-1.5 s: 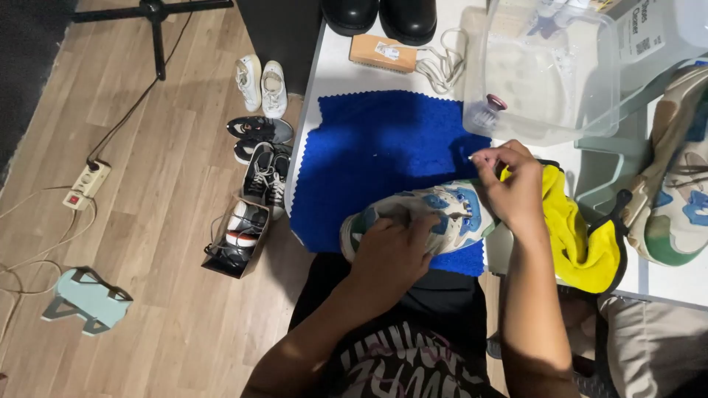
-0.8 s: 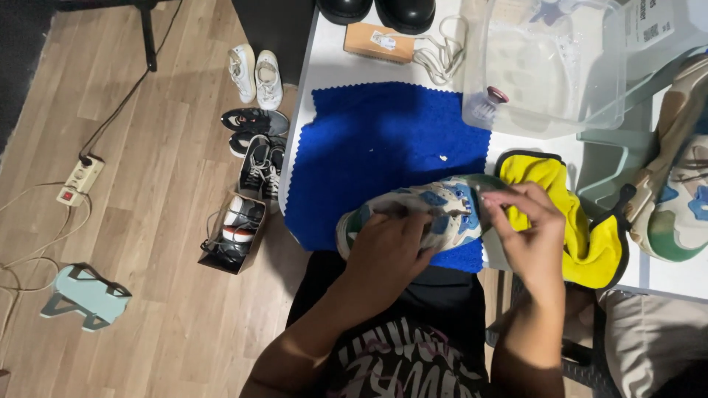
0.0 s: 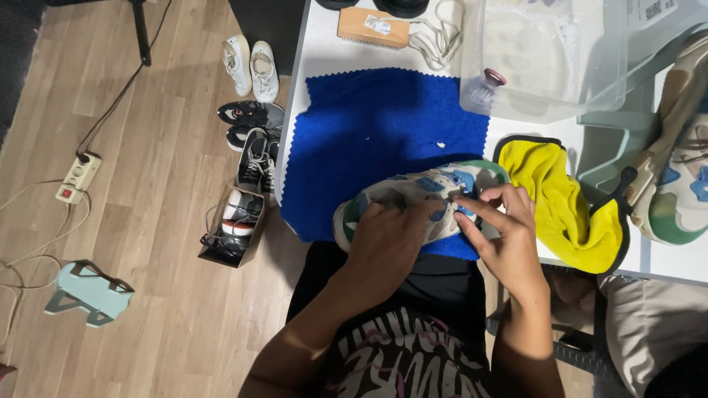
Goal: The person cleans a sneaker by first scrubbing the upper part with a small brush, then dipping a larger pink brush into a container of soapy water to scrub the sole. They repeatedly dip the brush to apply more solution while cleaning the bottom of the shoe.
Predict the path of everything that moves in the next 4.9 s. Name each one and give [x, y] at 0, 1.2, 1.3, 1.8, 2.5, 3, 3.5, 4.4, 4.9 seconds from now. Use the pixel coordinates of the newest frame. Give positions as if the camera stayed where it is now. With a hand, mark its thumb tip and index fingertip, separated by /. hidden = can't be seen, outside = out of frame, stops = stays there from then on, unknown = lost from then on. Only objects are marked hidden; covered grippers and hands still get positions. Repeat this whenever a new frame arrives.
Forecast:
left hand: [429, 224]/[436, 202] [428, 228]/[439, 197] [423, 227]/[437, 197] [425, 230]/[433, 198] [426, 235]/[436, 200] [419, 236]/[429, 199] [422, 236]/[431, 201] [423, 241]/[432, 200] [420, 231]/[430, 196]
right hand: [459, 214]/[456, 200] [476, 146]/[466, 142] [456, 141]/[466, 143] [458, 198]/[460, 193] [483, 147]/[479, 154] [436, 232]/[430, 222] [437, 227]/[433, 231] [478, 178]/[474, 182] [469, 182]/[465, 172]

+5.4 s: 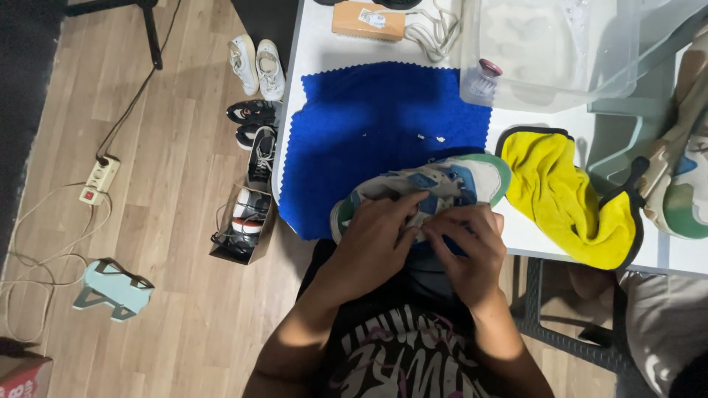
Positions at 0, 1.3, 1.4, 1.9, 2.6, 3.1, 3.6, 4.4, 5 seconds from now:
right hand: [426, 222]/[428, 223] [424, 220]/[431, 219] [425, 218]/[430, 218] [427, 221]/[432, 217] [459, 207]/[462, 208] [473, 132]/[462, 124] [432, 225]/[436, 226] [430, 226]/[439, 225] [431, 227]/[434, 229]

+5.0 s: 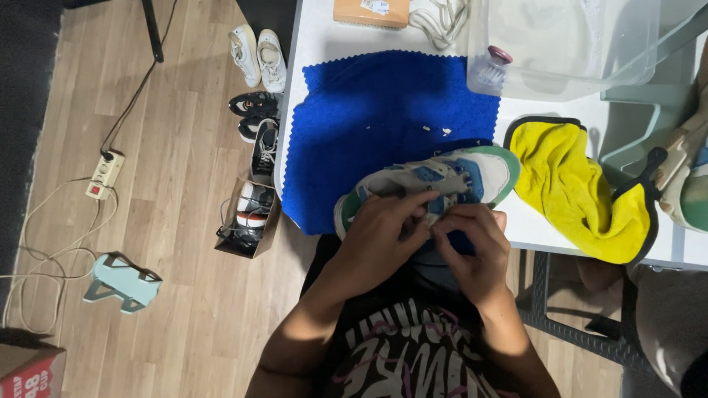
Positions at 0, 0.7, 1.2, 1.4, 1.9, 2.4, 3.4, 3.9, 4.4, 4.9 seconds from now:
white, blue and green sneaker: [426, 191] [425, 195] [426, 191] [426, 191] [428, 191] [426, 193] [424, 193] [425, 198] [424, 198] [399, 174]
left hand: [429, 222]/[438, 191] [433, 223]/[440, 189] [433, 222]/[438, 185] [432, 223]/[441, 186] [438, 224]/[443, 190] [435, 223]/[437, 190] [429, 221]/[439, 188] [440, 220]/[433, 184] [437, 218]/[416, 229] [377, 189]/[381, 177]
right hand: [436, 223]/[439, 225] [481, 138]/[480, 141] [448, 221]/[452, 221] [448, 223]/[454, 221] [453, 220]/[458, 220] [450, 223]/[454, 229] [457, 225]/[457, 226] [487, 134]/[489, 102] [621, 188]/[631, 153] [609, 215]/[604, 165]

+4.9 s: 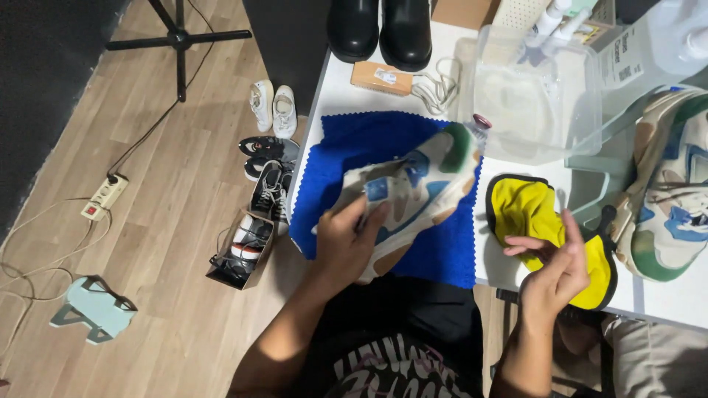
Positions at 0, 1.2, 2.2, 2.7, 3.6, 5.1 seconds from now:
white, blue and green sneaker: [404, 199] [383, 176] [368, 179] [380, 190] [395, 208] [366, 205]
pink scrub brush: [480, 125] [480, 125] [530, 104] [571, 109] [560, 123] [551, 123]
left hand: [385, 209]/[387, 202] [396, 208]/[396, 203] [368, 186]/[371, 173] [348, 177]/[366, 174] [370, 192]/[382, 186] [338, 180]/[331, 160]
right hand: [572, 247]/[567, 209] [467, 125]/[491, 86] [550, 100]/[560, 101] [593, 141]/[592, 121] [562, 162]/[573, 151] [559, 156]/[562, 137]

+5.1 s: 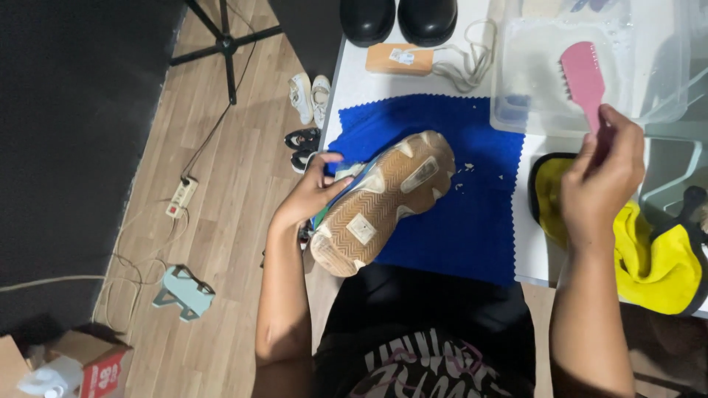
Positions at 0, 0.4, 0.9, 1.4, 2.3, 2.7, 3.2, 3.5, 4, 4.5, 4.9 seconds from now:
white, blue and green sneaker: [382, 202] [382, 202] [382, 203] [377, 227] [382, 223] [370, 216] [368, 212] [363, 213] [357, 213] stops
pink scrub brush: [590, 94] [598, 90] [605, 90] [565, 160] [504, 101] stops
small white flip-cap bottle: outside outside outside outside outside outside outside outside [583, 72] [479, 298] [481, 300]
left hand: [350, 180]/[344, 158] [354, 171]/[366, 160] [357, 172]/[365, 162] [359, 186]/[376, 180] [364, 215]/[372, 201] [346, 198]/[358, 189] [334, 204]/[350, 187] [326, 223]/[328, 193] [449, 271]/[434, 214] [487, 318]/[487, 264] [489, 324]/[485, 267]
right hand: [601, 134]/[605, 110] [603, 136]/[607, 115] [605, 132]/[617, 114] [588, 178]/[583, 172] [504, 83]/[528, 92] [523, 40]/[517, 81] outside outside [627, 64]/[665, 23] [514, 283]/[512, 259] [538, 239]/[504, 226]

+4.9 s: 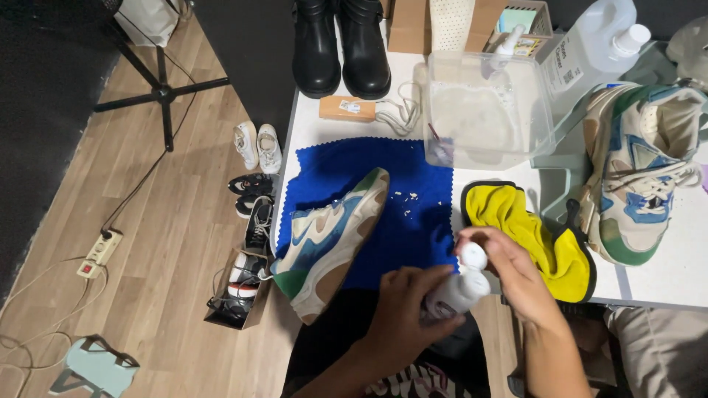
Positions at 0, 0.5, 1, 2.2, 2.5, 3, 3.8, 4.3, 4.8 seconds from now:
small white flip-cap bottle: [454, 295] [491, 197] [432, 59] [442, 56] [437, 55] [475, 85] [492, 90] [447, 82] [400, 10]
left hand: [461, 319]/[451, 269] [453, 309]/[418, 236] [329, 271]/[326, 248] [330, 274]/[330, 253] [328, 275]/[326, 254] [332, 275]/[331, 255] [325, 275]/[323, 254] [320, 271]/[321, 249] [313, 259]/[312, 241]
right hand: [488, 241]/[460, 235] [483, 250]/[517, 209] [520, 72]/[520, 67] [516, 60]/[518, 63] [516, 60]/[519, 59] [565, 94]/[557, 75] [576, 109]/[574, 88] [509, 127]/[547, 71] [508, 89]/[537, 7]

